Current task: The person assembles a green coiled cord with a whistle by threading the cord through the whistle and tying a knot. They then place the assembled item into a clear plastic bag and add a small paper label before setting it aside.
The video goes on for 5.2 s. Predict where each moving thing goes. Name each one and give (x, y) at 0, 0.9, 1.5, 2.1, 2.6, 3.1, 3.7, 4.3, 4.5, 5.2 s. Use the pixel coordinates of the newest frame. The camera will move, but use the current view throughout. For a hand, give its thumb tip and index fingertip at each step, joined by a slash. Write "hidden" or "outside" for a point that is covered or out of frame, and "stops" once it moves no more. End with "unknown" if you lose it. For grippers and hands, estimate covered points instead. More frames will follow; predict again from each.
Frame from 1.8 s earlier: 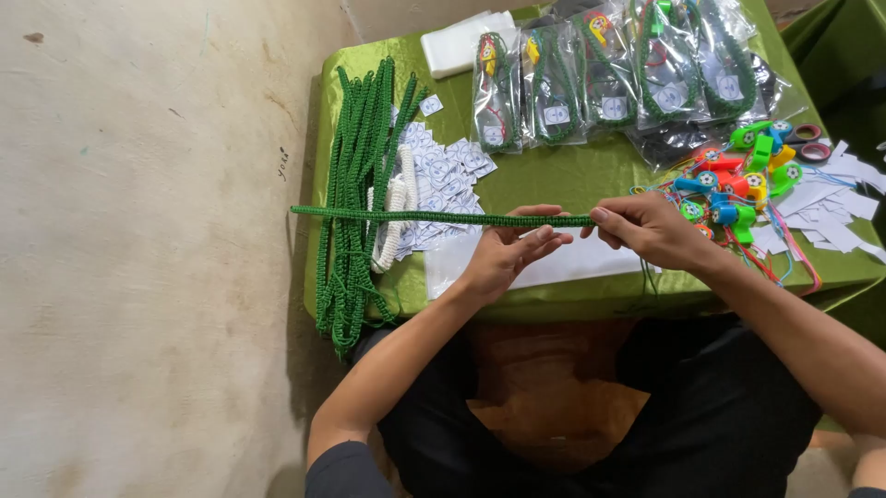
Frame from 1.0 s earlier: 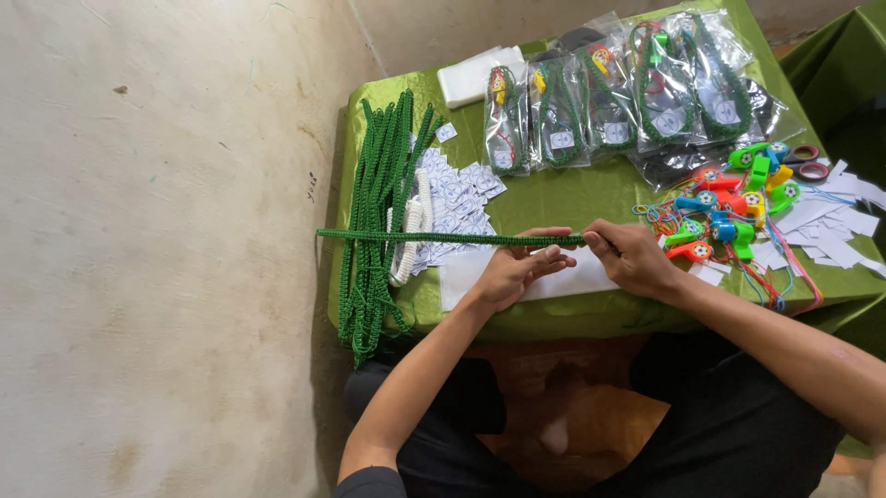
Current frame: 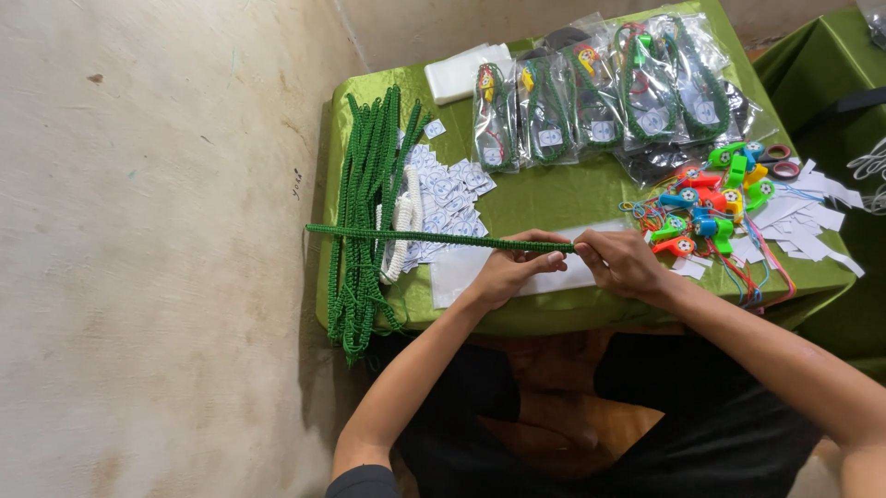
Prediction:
green coiled cord: (443, 238) (445, 241) (429, 192) (430, 179) (431, 179) (435, 168) (437, 170) (442, 164) (443, 162) (455, 158)
left hand: (560, 257)/(565, 238) (560, 261)/(567, 239) (542, 187)/(546, 170) (537, 172)/(538, 160) (537, 170)/(534, 159) (509, 158)/(512, 148) (517, 162)/(518, 151) (507, 160)/(506, 148) (511, 159)/(506, 147) (505, 154)/(508, 147)
right hand: (579, 243)/(580, 256) (583, 242)/(579, 254) (557, 182)/(562, 204) (551, 170)/(542, 179) (553, 172)/(545, 181) (561, 159)/(550, 161) (553, 158)/(545, 160) (567, 149)/(558, 152) (556, 149)/(549, 142) (548, 155)/(543, 147)

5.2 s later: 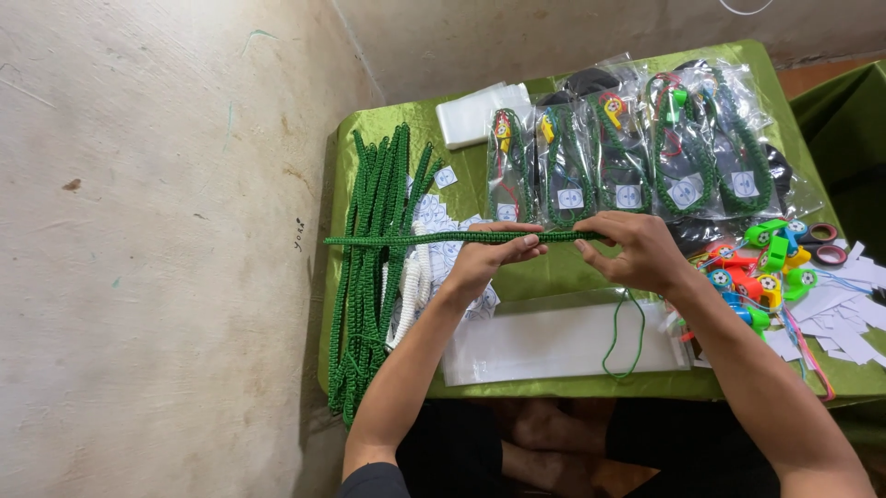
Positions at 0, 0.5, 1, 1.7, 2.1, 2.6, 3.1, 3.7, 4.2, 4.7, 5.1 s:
green coiled cord: (478, 237) (486, 236) (496, 231) (511, 237) (522, 229) (536, 230) (539, 225) (547, 234) (553, 227) (557, 221) (565, 234)
left hand: (533, 239)/(536, 226) (540, 238)/(542, 226) (530, 234)/(531, 223) (542, 242)/(541, 229) (529, 234)/(530, 223) (538, 235)/(538, 222) (523, 227)/(523, 219) (536, 235)/(535, 225) (529, 230)/(531, 220) (516, 215)/(522, 210) (534, 227)/(540, 221)
right hand: (581, 243)/(575, 231) (581, 241)/(577, 223) (578, 237)/(569, 222) (563, 243)/(554, 231) (580, 236)/(572, 223) (568, 240)/(563, 225) (581, 231)/(574, 220) (568, 239)/(556, 224) (581, 231)/(573, 219) (582, 227)/(574, 213) (566, 237)/(559, 223)

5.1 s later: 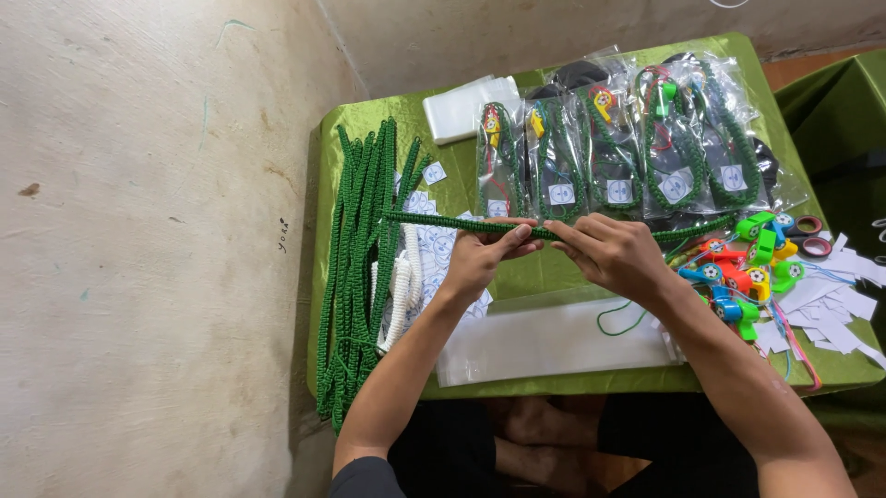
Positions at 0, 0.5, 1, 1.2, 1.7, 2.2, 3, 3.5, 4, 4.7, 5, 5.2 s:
green coiled cord: (556, 235) (557, 229) (560, 233) (558, 234) (560, 238) (561, 246) (614, 283) (514, 392) (497, 336) stops
blue whistle with yellow string: (699, 274) (699, 274) (699, 274) (699, 274) (699, 274) (699, 274) (699, 274) (699, 274) (699, 274) (699, 274) (719, 284) (737, 269)
left hand: (525, 228)/(531, 221) (506, 216)/(521, 215) (518, 219)/(522, 213) (518, 222)/(519, 216) (454, 199)/(476, 194) (385, 199)/(419, 231) (399, 197)/(416, 217) (456, 204)/(465, 210) (482, 219)/(494, 216) (496, 232)/(509, 225) stops
right hand: (558, 238)/(551, 224) (565, 234)/(561, 221) (560, 239)/(556, 224) (556, 240)/(552, 225) (558, 242)/(552, 228) (553, 250)/(545, 236) (766, 290)/(728, 252) outside/(560, 464) (662, 432)/(659, 398) (711, 309)/(714, 279) (747, 310)/(728, 283) (745, 299)/(736, 271)

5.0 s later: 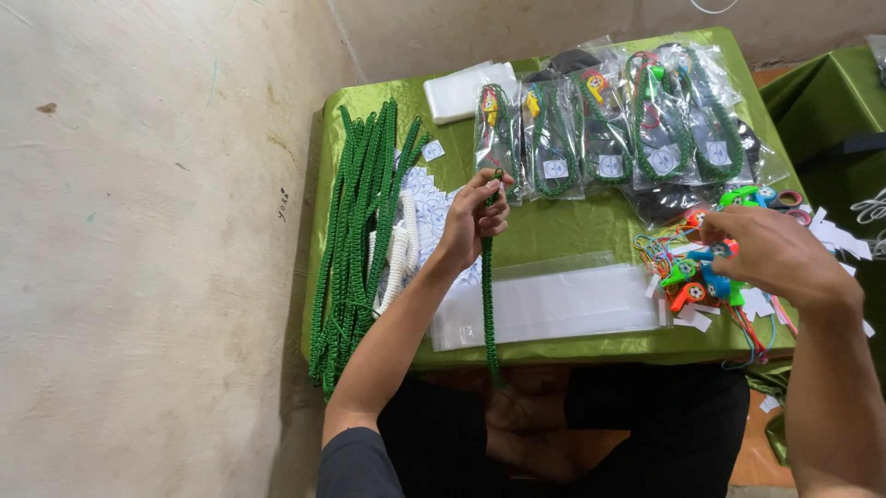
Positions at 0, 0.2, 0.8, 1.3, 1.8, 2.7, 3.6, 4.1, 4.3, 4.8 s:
blue whistle with yellow string: (707, 253) (724, 233) (547, 147) (580, 114) (694, 70) (558, 168) (540, 230) stops
left hand: (495, 186)/(508, 178) (498, 185)/(510, 181) (513, 194)/(514, 218) (509, 194)/(506, 203) (502, 201)/(477, 193) (508, 177)/(474, 193) (498, 173)/(468, 190) (501, 174)/(470, 191) (506, 179)/(475, 193) (508, 178)/(480, 194)
right hand: (733, 268)/(716, 244) (731, 251)/(723, 225) (537, 168)/(550, 140) (568, 127)/(586, 113) (676, 77)/(706, 70) (578, 170)/(554, 166) (556, 221)/(547, 220) (603, 144)/(605, 141) (529, 197)/(527, 181) (545, 184)/(536, 173)

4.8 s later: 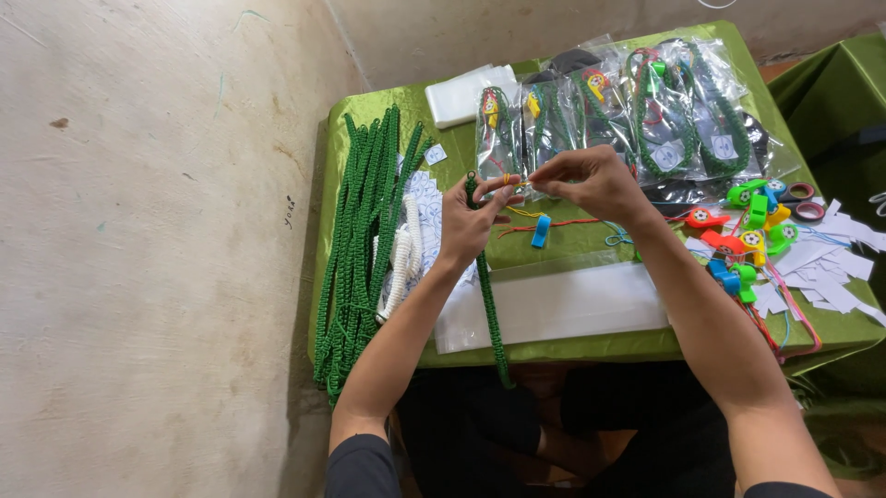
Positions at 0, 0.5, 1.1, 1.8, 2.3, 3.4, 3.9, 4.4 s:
left hand: (507, 184)/(480, 201) (528, 207)/(507, 222) (536, 216)/(519, 224) (536, 219)/(522, 224) (516, 198)/(522, 229) (521, 200)/(528, 222) (523, 201)/(525, 226) (528, 202)/(532, 227)
right hand: (544, 189)/(535, 178) (522, 196)/(518, 188) (527, 203)/(524, 193) (525, 212)/(524, 195) (524, 214)/(525, 197) (531, 202)/(524, 194) (534, 202)/(527, 196) (537, 207)/(538, 204)

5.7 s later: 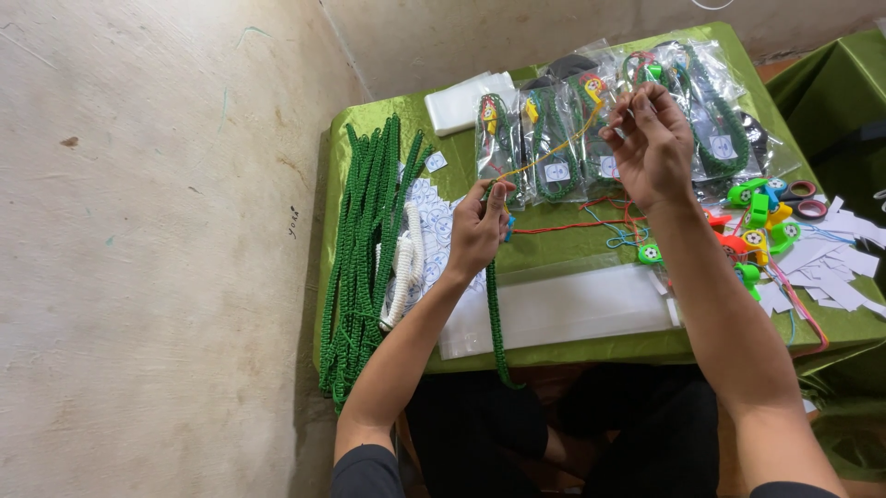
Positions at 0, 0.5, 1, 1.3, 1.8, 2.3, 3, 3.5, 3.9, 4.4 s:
blue whistle with yellow string: (509, 225) (508, 233) (515, 230) (521, 209) (537, 195) (490, 164) (543, 209) (550, 219) (548, 222) (534, 207)
left hand: (501, 189)/(515, 192) (504, 188)/(515, 210) (509, 192)/(520, 213) (511, 195)/(526, 207) (506, 193)/(519, 201) (465, 170)/(479, 169) (523, 206)/(532, 219) (525, 210)/(531, 227) (527, 208)/(524, 226) (516, 199)/(522, 204)
right hand: (639, 99)/(643, 99) (522, 201)/(504, 182) (548, 178)/(540, 187) (591, 131)/(575, 132) (589, 123)/(581, 121) (535, 239)/(516, 242) (554, 177)/(536, 167) (538, 206)/(530, 202) (533, 206)/(530, 209) (529, 196)/(527, 195)

